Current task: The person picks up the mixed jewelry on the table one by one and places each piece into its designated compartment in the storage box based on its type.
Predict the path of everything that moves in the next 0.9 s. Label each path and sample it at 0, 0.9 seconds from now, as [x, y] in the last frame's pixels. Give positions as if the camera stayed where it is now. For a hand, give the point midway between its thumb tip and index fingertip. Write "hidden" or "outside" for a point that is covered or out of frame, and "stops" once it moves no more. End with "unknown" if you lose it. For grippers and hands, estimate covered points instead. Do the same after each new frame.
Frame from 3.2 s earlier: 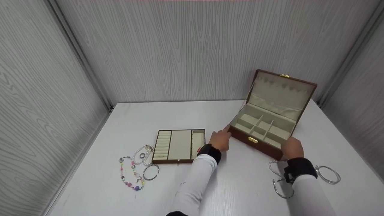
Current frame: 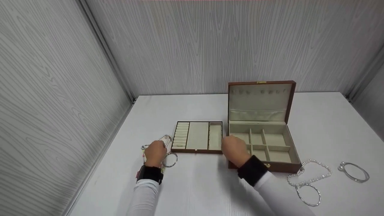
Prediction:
right hand: [224, 144] [211, 151]

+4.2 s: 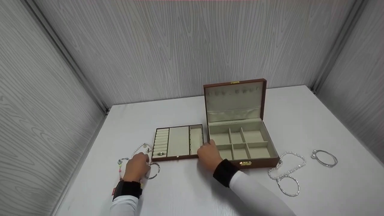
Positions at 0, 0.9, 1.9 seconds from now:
thin silver bracelet: [152, 170] [157, 171] [204, 147]
left hand: [145, 164] [148, 167] [195, 145]
right hand: [201, 152] [202, 152] [209, 142]

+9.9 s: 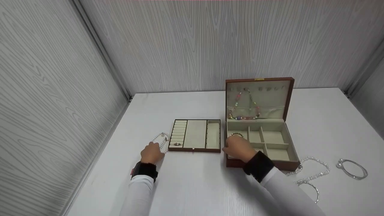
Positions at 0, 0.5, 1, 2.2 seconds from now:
white pearl necklace: hidden hidden [186, 168] [230, 131]

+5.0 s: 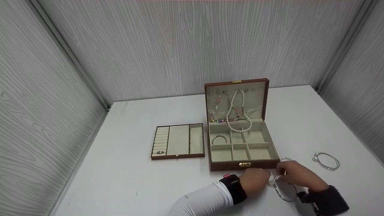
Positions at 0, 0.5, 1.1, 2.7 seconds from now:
translucent white bead necklace: [280, 170] [281, 169] [266, 150] [245, 107]
left hand: [262, 175] [271, 164] [262, 133] [242, 95]
right hand: [276, 176] [278, 160] [272, 135] [246, 91]

